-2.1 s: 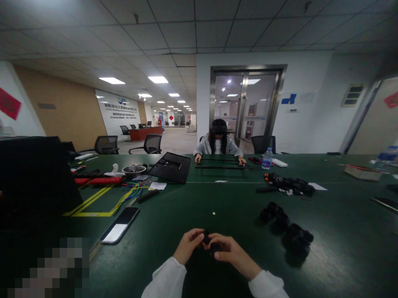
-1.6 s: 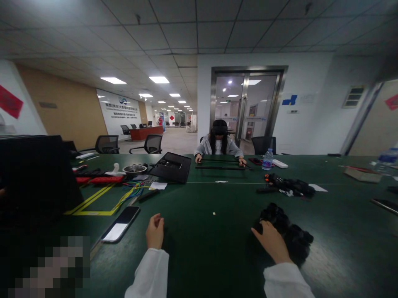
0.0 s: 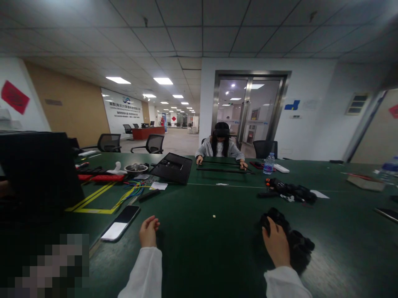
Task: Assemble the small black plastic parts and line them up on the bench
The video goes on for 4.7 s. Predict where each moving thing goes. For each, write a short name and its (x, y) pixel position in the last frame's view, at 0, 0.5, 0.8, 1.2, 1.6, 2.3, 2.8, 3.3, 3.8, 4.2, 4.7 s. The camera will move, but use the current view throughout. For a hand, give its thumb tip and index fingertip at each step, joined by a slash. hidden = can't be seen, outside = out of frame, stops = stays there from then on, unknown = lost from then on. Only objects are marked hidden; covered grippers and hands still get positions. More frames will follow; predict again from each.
round black plastic fitting: hidden hidden hidden hidden hidden hidden (276, 227) (210, 235) (207, 234) stops
left hand: (155, 220)/(154, 217) (155, 221)/(154, 217) (154, 221)/(154, 218) (155, 221)/(154, 217) (154, 221)/(154, 218) (154, 221)/(154, 218) (173, 221)/(173, 219) (209, 249)/(211, 229) (207, 242)/(209, 226) (209, 240)/(207, 226) (206, 232)/(207, 231)
right hand: (266, 226)/(268, 217) (264, 227)/(268, 220) (274, 224)/(278, 216) (296, 230)/(295, 230) (289, 227)/(300, 229) unknown

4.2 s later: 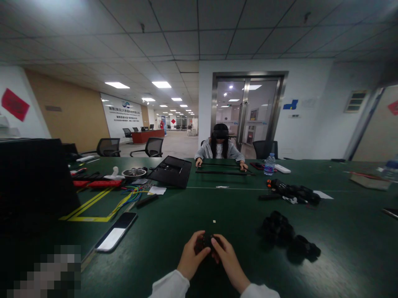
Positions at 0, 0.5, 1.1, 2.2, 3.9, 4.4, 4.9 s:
left hand: (208, 249)/(206, 233) (205, 240)/(207, 238) (203, 241)/(205, 240) (205, 243)/(203, 256) (209, 255)/(209, 236) (209, 249)/(209, 245) (204, 241)/(206, 257)
right hand: (213, 238)/(210, 238) (212, 249)/(209, 234) (210, 254)/(209, 239) (210, 252)/(210, 239) (217, 240)/(214, 236) (217, 240)/(214, 233) (213, 248)/(211, 241)

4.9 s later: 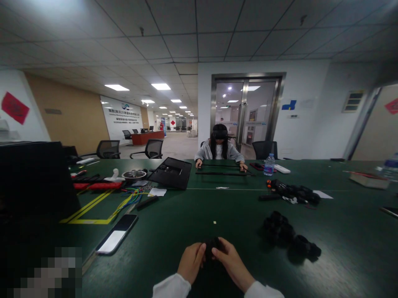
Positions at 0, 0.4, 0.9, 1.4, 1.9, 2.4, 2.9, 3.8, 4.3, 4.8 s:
left hand: (204, 242)/(207, 258) (202, 241)/(205, 251) (208, 253)/(207, 236) (204, 244)/(207, 239) (207, 252)/(207, 235) (206, 245)/(206, 243) (207, 250)/(207, 236) (207, 252)/(206, 235) (208, 248)/(202, 249) (205, 244)/(200, 257)
right hand: (214, 249)/(212, 242) (212, 255)/(210, 245) (215, 244)/(212, 242) (213, 249)/(210, 241) (216, 244)/(212, 240) (213, 252)/(211, 240) (212, 251)/(210, 241) (211, 255)/(210, 243) (209, 259)/(209, 245) (207, 267)/(206, 248)

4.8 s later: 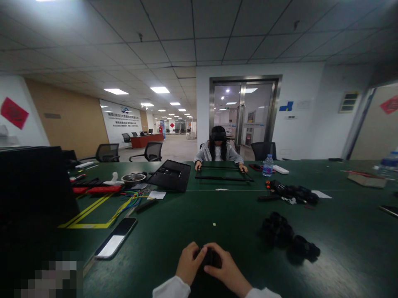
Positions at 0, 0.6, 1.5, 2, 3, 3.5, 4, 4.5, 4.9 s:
round black plastic fitting: (210, 257) (211, 246) (207, 249) (209, 248) (208, 248) (208, 249) (208, 251) (208, 248) (210, 254)
left hand: (205, 246)/(200, 260) (207, 255)/(206, 236) (204, 245)/(203, 241) (210, 256)/(207, 237) (208, 253)/(206, 242) (208, 251)/(206, 246) (205, 247)/(206, 246) (208, 253)/(208, 241) (206, 248)/(202, 258)
right hand: (207, 269)/(205, 249) (212, 251)/(211, 239) (209, 255)/(206, 240) (212, 249)/(210, 241) (212, 250)/(208, 241) (215, 247)/(209, 238) (210, 256)/(207, 241) (216, 245)/(210, 237) (210, 256)/(206, 244)

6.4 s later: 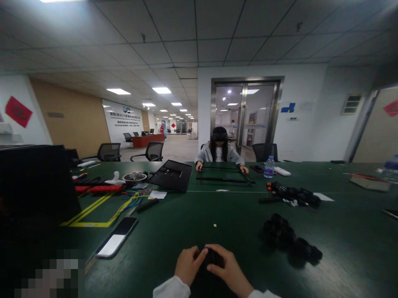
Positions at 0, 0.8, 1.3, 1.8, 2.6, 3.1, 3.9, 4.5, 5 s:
round black plastic fitting: (210, 257) (211, 249) (212, 256) (211, 250) (211, 255) (210, 251) (211, 256) (210, 249) (209, 250)
left hand: (206, 247)/(202, 262) (207, 258)/(211, 241) (207, 251)/(203, 260) (207, 255)/(210, 241) (206, 248)/(203, 256) (211, 259)/(210, 243) (206, 248)/(205, 248) (211, 258)/(208, 242) (208, 253)/(206, 250)
right hand: (209, 267)/(206, 247) (215, 250)/(212, 241) (211, 263)/(209, 247) (216, 247)/(213, 242) (212, 259)/(209, 246) (215, 251)/(210, 243) (210, 265)/(208, 245) (216, 249)/(215, 243) (217, 248)/(214, 239)

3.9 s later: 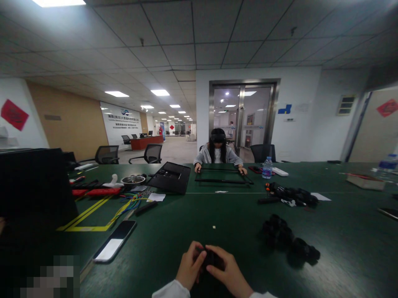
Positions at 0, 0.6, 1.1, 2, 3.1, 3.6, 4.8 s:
left hand: (205, 250)/(204, 250) (209, 260)/(207, 243) (207, 255)/(205, 252) (200, 247)/(201, 243) (198, 248)/(203, 241) (199, 249)/(202, 240) (205, 252)/(204, 242)
right hand: (209, 267)/(206, 247) (215, 250)/(214, 245) (216, 250)/(213, 241) (214, 256)/(213, 246) (215, 255)/(212, 246) stops

